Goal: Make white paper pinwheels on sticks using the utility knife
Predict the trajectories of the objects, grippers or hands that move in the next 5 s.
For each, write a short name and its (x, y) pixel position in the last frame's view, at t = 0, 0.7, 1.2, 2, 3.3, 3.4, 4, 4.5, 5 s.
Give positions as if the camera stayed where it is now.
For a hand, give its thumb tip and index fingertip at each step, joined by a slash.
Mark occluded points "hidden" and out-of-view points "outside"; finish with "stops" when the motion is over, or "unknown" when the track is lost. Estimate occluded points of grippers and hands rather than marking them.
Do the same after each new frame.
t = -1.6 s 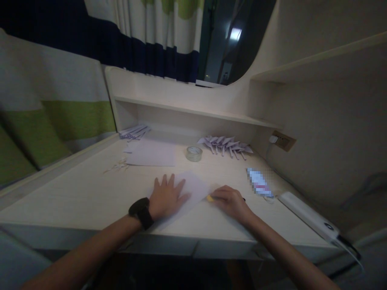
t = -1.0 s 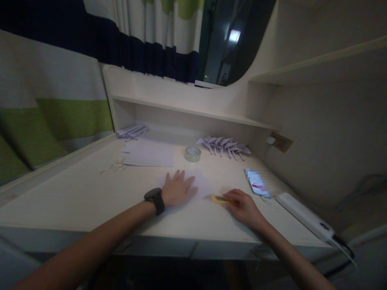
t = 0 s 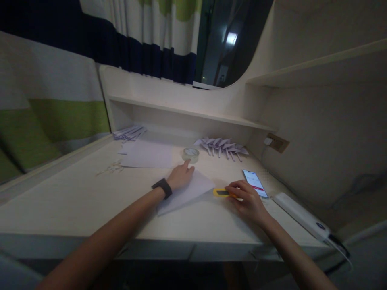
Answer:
white paper sheet: (189, 190) (189, 192) (190, 193) (196, 193) (190, 194) stops
left hand: (193, 167)/(191, 160) (196, 170)/(196, 160) (197, 165)/(199, 159) (205, 169)/(212, 164) unknown
right hand: (230, 196)/(225, 189) (230, 199)/(223, 192) (227, 198)/(222, 192) (217, 194)/(210, 194) (208, 205)/(203, 204) (210, 206)/(204, 205) (210, 207)/(205, 210) stops

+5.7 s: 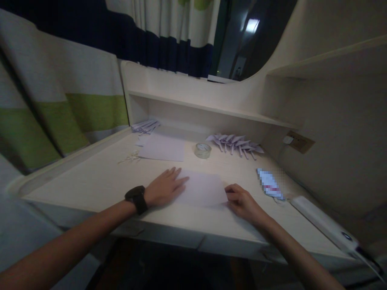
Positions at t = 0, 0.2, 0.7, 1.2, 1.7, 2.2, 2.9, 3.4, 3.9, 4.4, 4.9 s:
yellow utility knife: hidden hidden hidden hidden hidden (219, 208) (224, 206) (223, 210) (222, 213) (220, 217) (219, 203)
white paper sheet: (198, 188) (200, 190) (206, 189) (206, 189) (206, 189) (206, 190) (206, 190) (204, 195) (204, 196) (205, 198) (206, 188)
left hand: (186, 188)/(189, 178) (186, 190)/(190, 180) (196, 192)/(199, 182) (196, 192)/(199, 181) unknown
right hand: (227, 201)/(225, 208) (228, 200)/(221, 202) (221, 201)/(214, 200) (219, 202)/(212, 204) (221, 203)/(215, 207) (220, 206)/(214, 205) (226, 206)/(218, 203) (226, 205)/(218, 201) (225, 204)/(215, 203) (229, 217)/(216, 212) (224, 203)/(215, 199)

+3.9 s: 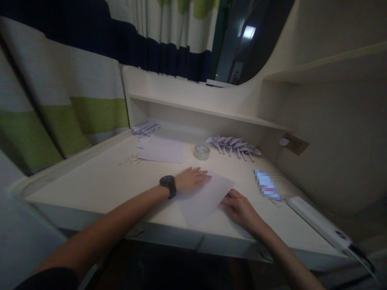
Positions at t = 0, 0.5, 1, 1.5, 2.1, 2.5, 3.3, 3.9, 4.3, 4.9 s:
yellow utility knife: (219, 211) (218, 214) (218, 200) (216, 200) (229, 207) (245, 193) (241, 172) (251, 179) stops
white paper sheet: (203, 197) (204, 199) (204, 189) (203, 188) (202, 187) (203, 186) (207, 182) (202, 173) (205, 178) (197, 163)
left hand: (205, 184)/(212, 179) (206, 185)/(211, 180) (207, 177)/(209, 171) unknown
right hand: (223, 204)/(213, 204) (227, 217)/(215, 212) (223, 203)/(213, 199) (223, 206)/(213, 201) (228, 211)/(222, 206) (242, 200)/(242, 199) (234, 175)/(241, 178) (211, 172)/(215, 172) (216, 166)/(217, 170) (211, 163)/(216, 168)

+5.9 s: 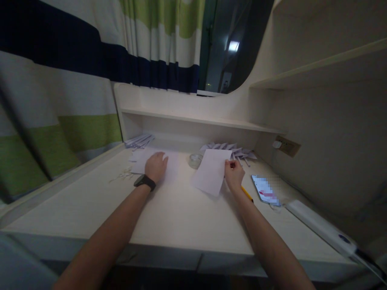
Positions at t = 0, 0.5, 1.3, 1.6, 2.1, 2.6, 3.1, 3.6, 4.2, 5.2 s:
white paper sheet: (212, 172) (198, 178) (197, 176) (197, 175) (200, 178) (204, 186) (206, 184) (207, 183) (196, 183) (203, 189)
white paper sheet: (164, 169) (156, 168) stops
left hand: (170, 159)/(167, 154) (207, 185)/(210, 167) (183, 158)/(184, 158) (187, 169)/(187, 165) (184, 162)/(182, 165) (184, 166)/(182, 167) (184, 170)/(185, 168) (184, 165)/(182, 163) (192, 166)/(189, 170) (205, 176)/(203, 168)
right hand: (228, 160)/(228, 164) (205, 168)/(206, 172) (208, 173)/(206, 172) (207, 174)/(206, 174) (208, 175)/(208, 175) (214, 179)/(211, 177) (215, 181)/(211, 175) (216, 181)/(211, 173) (207, 181)/(203, 171) (207, 167)/(207, 166)

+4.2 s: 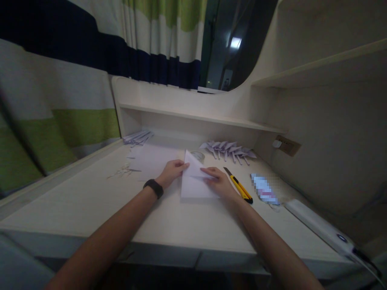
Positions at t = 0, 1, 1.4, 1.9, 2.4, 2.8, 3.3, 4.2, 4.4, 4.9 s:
white paper sheet: (196, 180) (202, 187) (202, 180) (202, 174) (200, 167) (197, 161) (199, 159) (196, 161) stops
left hand: (192, 164)/(188, 168) (204, 174)/(202, 165) (198, 168)/(201, 160) (198, 166)/(200, 158) (194, 161)/(194, 152) (193, 156)/(192, 147) (198, 148)/(198, 141) (195, 150)/(196, 145) stops
right hand: (207, 180)/(202, 169) (207, 165)/(207, 164) (202, 162)/(204, 158) (203, 162)/(206, 157) (202, 143)/(202, 146) (196, 138)/(198, 140) (201, 135)/(203, 136) (199, 135)/(200, 137) (199, 135)/(201, 136) (202, 133)/(202, 136)

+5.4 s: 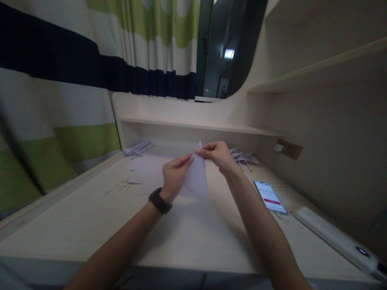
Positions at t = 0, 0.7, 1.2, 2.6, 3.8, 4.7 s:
white paper sheet: (195, 176) (198, 178) (199, 180) (196, 176) (193, 190) (195, 201)
left hand: (193, 159)/(192, 153) (195, 161)/(192, 154) (196, 162)/(194, 155) (192, 159)/(189, 155) (191, 157)/(189, 162) (189, 162)/(190, 165)
right hand: (195, 150)/(197, 153) (197, 147)/(199, 149) (198, 145)/(200, 149) (195, 154)/(198, 159) (194, 168)/(198, 176) (192, 176)/(195, 183)

